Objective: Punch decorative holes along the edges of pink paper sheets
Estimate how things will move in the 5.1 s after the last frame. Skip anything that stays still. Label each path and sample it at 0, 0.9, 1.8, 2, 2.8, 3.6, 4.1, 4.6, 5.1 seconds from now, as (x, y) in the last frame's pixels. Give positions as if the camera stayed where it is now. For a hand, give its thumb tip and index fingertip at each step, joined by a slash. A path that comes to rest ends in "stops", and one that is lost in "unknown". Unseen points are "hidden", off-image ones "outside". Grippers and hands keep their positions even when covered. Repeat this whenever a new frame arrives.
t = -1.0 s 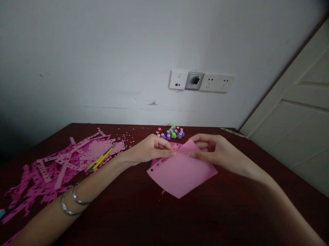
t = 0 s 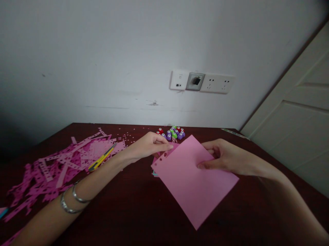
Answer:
light pink paper sheet: (195, 180) (200, 169) (203, 177) (200, 165) (195, 188) (189, 198) (200, 196) (179, 153) (177, 164)
punched pink paper strip: (164, 155) (166, 152) (164, 152) (166, 149) (148, 185) (174, 189) (160, 181) (100, 144) hidden
left hand: (174, 147)/(172, 152) (165, 158)/(163, 160) (165, 159)/(160, 161) (169, 153)/(164, 157) (182, 154)/(179, 145) (183, 168)/(181, 174) (158, 138)/(155, 143) (109, 126)/(101, 130) (162, 154)/(161, 151)
right hand: (199, 167)/(193, 164) (205, 158)/(196, 154) (206, 162)/(198, 159) (206, 156)/(196, 148) (187, 162)/(182, 163) (184, 172)/(184, 181) (197, 158)/(197, 170) (187, 138)/(186, 143) (182, 162)/(191, 143)

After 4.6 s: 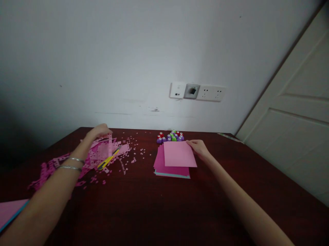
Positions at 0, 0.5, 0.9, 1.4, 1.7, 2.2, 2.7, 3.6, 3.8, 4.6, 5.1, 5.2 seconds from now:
light pink paper sheet: (179, 154) (176, 164) (175, 163) (176, 163) (173, 165) (172, 163) (174, 167) (173, 168) (177, 168) (201, 158) (193, 163) (191, 164)
stack of magenta and blue paper: (170, 168) (170, 168) (170, 168) (170, 168) (170, 168) (170, 168) (164, 168) (167, 165) (170, 166) (195, 158) (189, 163) (189, 164)
second light pink paper sheet: hidden hidden hidden hidden hidden hidden hidden (156, 169) (156, 169) (170, 171) (164, 172) (163, 172)
left hand: (118, 129)/(111, 132) (164, 154)/(162, 152) (164, 149)/(159, 148) (165, 151)/(163, 149) (172, 153)/(171, 150) (178, 147)/(172, 147) (179, 149)/(172, 147) (172, 153)/(171, 150) (174, 153)/(175, 150) (159, 167)/(156, 158) (157, 167)/(155, 158) (157, 167)/(154, 159)
right hand: (186, 140)/(185, 145) (181, 162)/(190, 145) (179, 164)/(188, 145) (179, 164)/(186, 147) (176, 166)/(185, 147) (175, 166)/(185, 149) (177, 171)/(187, 149) (178, 170)/(186, 148) (178, 163)/(181, 154) (204, 155)/(201, 150) (196, 160)/(193, 155) (195, 160)/(193, 156)

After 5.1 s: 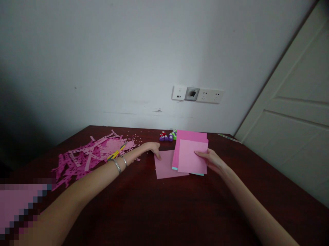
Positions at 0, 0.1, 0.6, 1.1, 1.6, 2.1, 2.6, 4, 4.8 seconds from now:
light pink paper sheet: (192, 156) (191, 157) (191, 158) (191, 159) (189, 159) (180, 150) (180, 150) (180, 152) (180, 148)
stack of magenta and blue paper: (187, 139) (187, 139) (188, 141) (188, 142) (188, 141) (183, 135) (182, 141) (185, 149) (186, 140)
second light pink paper sheet: (167, 165) (166, 165) (165, 165) (164, 164) (163, 161) (161, 150) hidden hidden hidden
left hand: (161, 160)/(158, 154) (160, 160)/(157, 154) (159, 160)/(156, 155) (158, 158)/(159, 152) (160, 155)/(161, 152) (171, 138)/(174, 130) (172, 147)/(171, 143) (174, 149)/(171, 143) (171, 150)/(171, 144)
right hand: (195, 153)/(193, 150) (195, 153)/(192, 150) (195, 154)/(192, 151) (194, 155)/(192, 152) (194, 155)/(191, 152) (186, 147)/(184, 145) (186, 152)/(188, 144) (190, 156)/(190, 152) (190, 154)/(190, 152)

